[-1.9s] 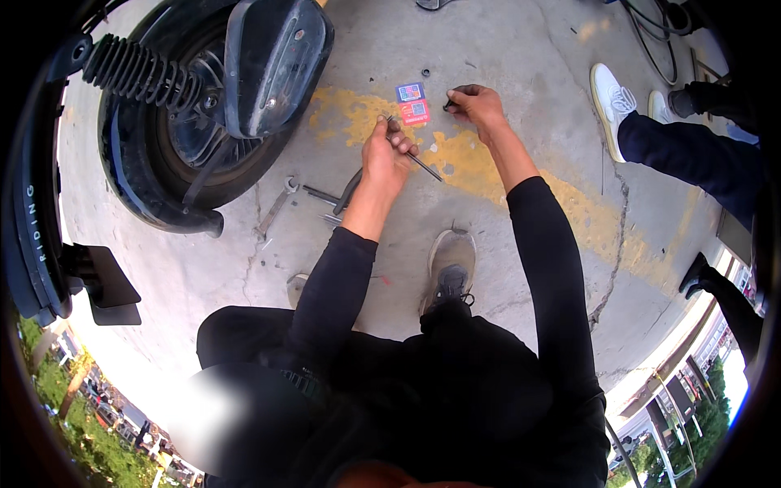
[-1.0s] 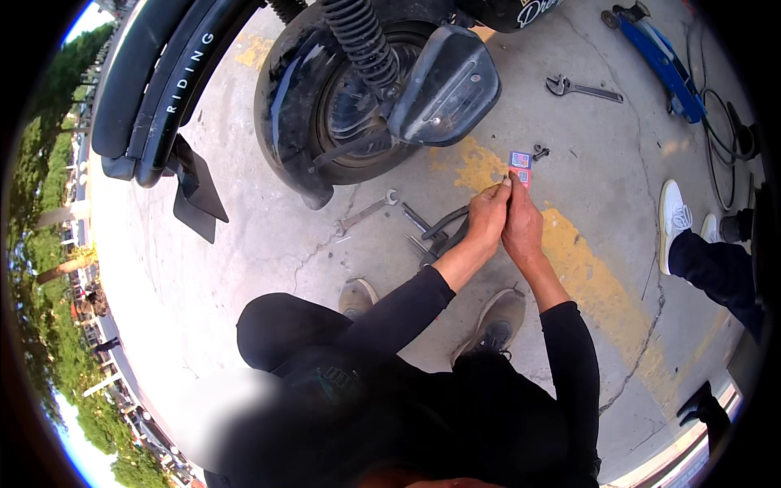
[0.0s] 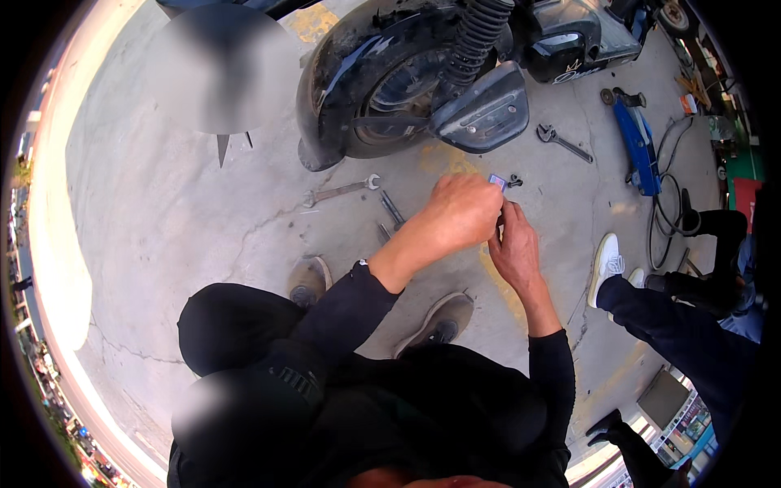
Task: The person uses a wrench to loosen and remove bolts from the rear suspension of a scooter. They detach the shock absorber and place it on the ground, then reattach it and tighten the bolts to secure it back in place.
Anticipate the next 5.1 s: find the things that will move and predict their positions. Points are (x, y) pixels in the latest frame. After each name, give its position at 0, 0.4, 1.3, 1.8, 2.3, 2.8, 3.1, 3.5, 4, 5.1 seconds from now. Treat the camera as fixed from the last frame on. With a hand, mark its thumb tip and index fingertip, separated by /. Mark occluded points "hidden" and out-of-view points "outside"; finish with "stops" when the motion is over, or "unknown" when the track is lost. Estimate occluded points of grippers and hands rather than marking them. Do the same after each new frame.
L-shaped hex key: (508, 204) (561, 137) (523, 104) (511, 101) (513, 85) (512, 87) (513, 100) (516, 104) (510, 109) (508, 101)
left hand: (489, 210)/(480, 209) (490, 76)/(487, 75) (446, 82)/(460, 83) (441, 85)/(444, 87) (435, 79)/(444, 82) (460, 69)/(465, 73) (467, 80)/(479, 79) (504, 82)/(488, 77) (509, 72)/(500, 69) (478, 67)/(481, 76)
right hand: (499, 221)/(499, 199) (519, 151)/(511, 165) (486, 112)/(487, 116) (485, 104)/(483, 112) (474, 107)/(479, 111) (572, 18)/(539, 31) (593, 35)/(559, 40) (600, 42)/(566, 47) (603, 53)/(568, 53) (570, 32)/(553, 43)

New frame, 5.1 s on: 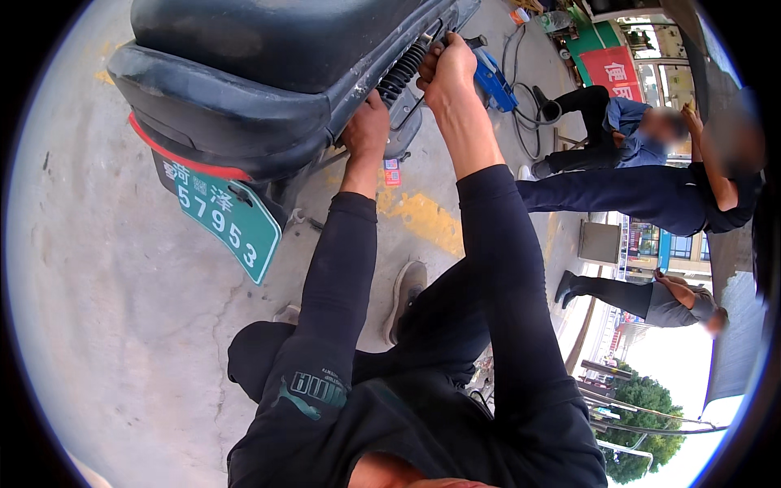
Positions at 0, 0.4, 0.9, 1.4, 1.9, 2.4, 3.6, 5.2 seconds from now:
L-shaped hex key: (412, 110) (410, 110) (408, 116) (403, 122) (397, 129) (400, 121) stops
adjustable wrench: (444, 111) (444, 111) (444, 111) (444, 111) (444, 111) (444, 111) (408, 105) hidden
left hand: (364, 81)/(361, 85) (370, 81)/(364, 77) (368, 85)/(359, 79) (367, 83)/(374, 80) (353, 82)/(365, 77) (358, 136)/(354, 122) (377, 217)/(369, 194) (335, 165)/(321, 163)
right hand: (447, 34)/(441, 52) (447, 35)/(440, 56) (446, 40)/(438, 63) (428, 58)/(409, 101) (435, 62)/(411, 93) (419, 131)/(421, 126) (414, 108)/(414, 105) (352, 198)/(349, 172)

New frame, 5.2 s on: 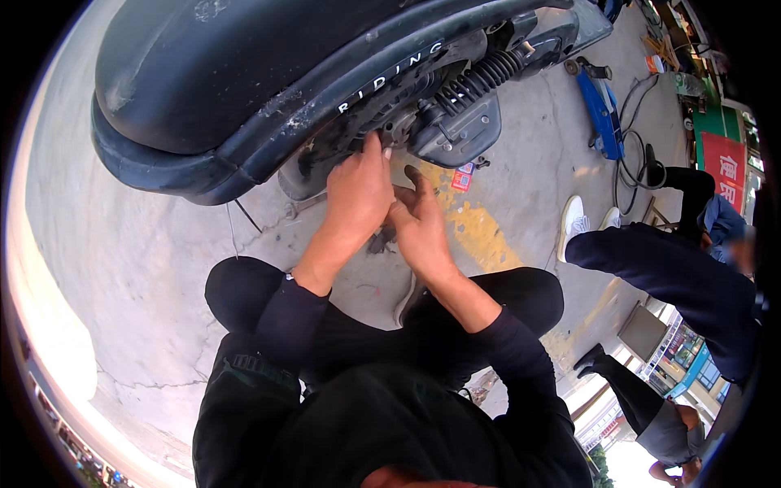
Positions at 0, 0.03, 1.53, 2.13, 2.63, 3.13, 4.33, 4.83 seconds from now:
left hand: (388, 155)/(376, 148) (386, 151)/(374, 143) (399, 135)/(383, 124) (400, 129)/(387, 126) (401, 131)/(386, 123) (418, 158)/(419, 150) (437, 142)/(440, 133) (433, 150)/(431, 135)
right hand: (390, 196)/(403, 166) (390, 198)/(402, 171) (419, 189)/(418, 171) (420, 193)/(423, 172) (460, 171)/(478, 141) (391, 167)/(392, 170) (406, 131)/(405, 134) (392, 158)/(380, 139)

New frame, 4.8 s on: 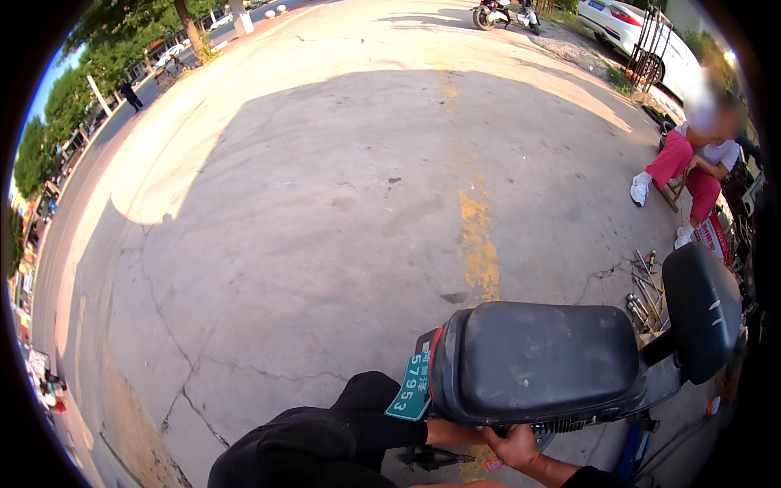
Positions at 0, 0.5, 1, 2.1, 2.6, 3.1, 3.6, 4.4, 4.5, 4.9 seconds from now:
left hand: (497, 436)/(502, 427) (494, 427)/(499, 418) (492, 428)/(495, 418) (500, 418)/(502, 404) (506, 418)/(508, 403) (495, 418)/(497, 397) (496, 426)/(499, 403) (506, 410)/(507, 399) (508, 410)/(508, 398) (506, 410)/(512, 394)
right hand: (478, 428)/(479, 414) (464, 440)/(469, 420) (464, 440)/(470, 421) (465, 434)/(470, 417) (435, 449)/(439, 431) (434, 438)/(439, 433) (468, 436)/(463, 445) (492, 430)/(489, 437) (498, 429)/(494, 438) (491, 435)/(479, 448)

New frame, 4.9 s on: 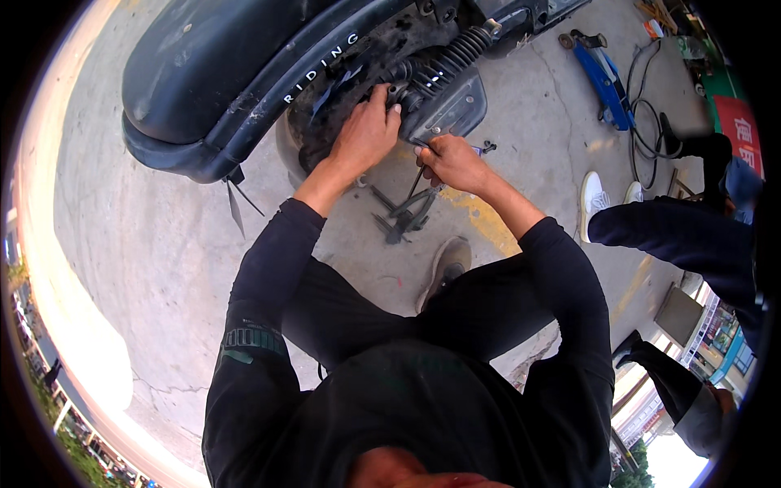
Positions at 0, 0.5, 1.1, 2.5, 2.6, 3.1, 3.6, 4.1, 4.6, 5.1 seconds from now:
L-shaped hex key: (420, 174) (426, 131) (389, 104) (459, 103) (455, 102) (450, 97) (450, 94) (400, 149) (387, 171) (375, 191)
left hand: (397, 104)/(387, 86) (419, 125)/(390, 84) (404, 101)/(388, 83) (393, 102)/(387, 87) (394, 103)/(387, 88) (383, 103)/(381, 87) (380, 98)/(381, 86) (378, 100)/(377, 88) (381, 98)/(379, 87) (390, 94)/(385, 81)
right hand: (417, 141)/(424, 164) (444, 119)/(427, 124) (410, 146)/(421, 147) (427, 113)/(415, 123) (427, 109)/(414, 121) (444, 89)/(442, 97) (485, 56)/(470, 57) (367, 206)/(372, 196) (406, 141)/(422, 132) (447, 155)/(448, 161)

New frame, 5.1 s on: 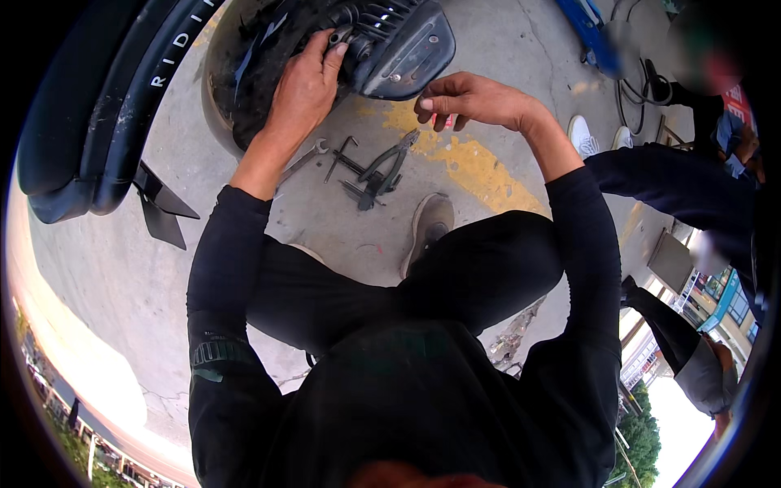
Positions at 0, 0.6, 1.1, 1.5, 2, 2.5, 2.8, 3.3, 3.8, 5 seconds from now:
L-shaped hex key: (339, 157) (323, 162) (358, 153) (467, 163) (460, 55) (424, 51) (419, 51) (368, 68) hidden (418, 51)
left hand: (342, 43)/(336, 31) (325, 50)/(320, 40) (317, 51)/(312, 40) (325, 52)/(318, 40) (338, 45)/(331, 36) (345, 45)/(338, 33) (340, 44)/(330, 32) (320, 53)/(316, 45) (324, 49)/(322, 39) (344, 44)/(335, 33)
right hand: (420, 106)/(421, 113) (342, 156)/(339, 148) (373, 165)/(370, 163) (462, 176)/(456, 182) (416, 78)/(407, 82) (391, 65)/(382, 75) (384, 60)/(373, 72) (365, 62)/(360, 74) (366, 72)/(372, 69) (387, 56)/(374, 69)

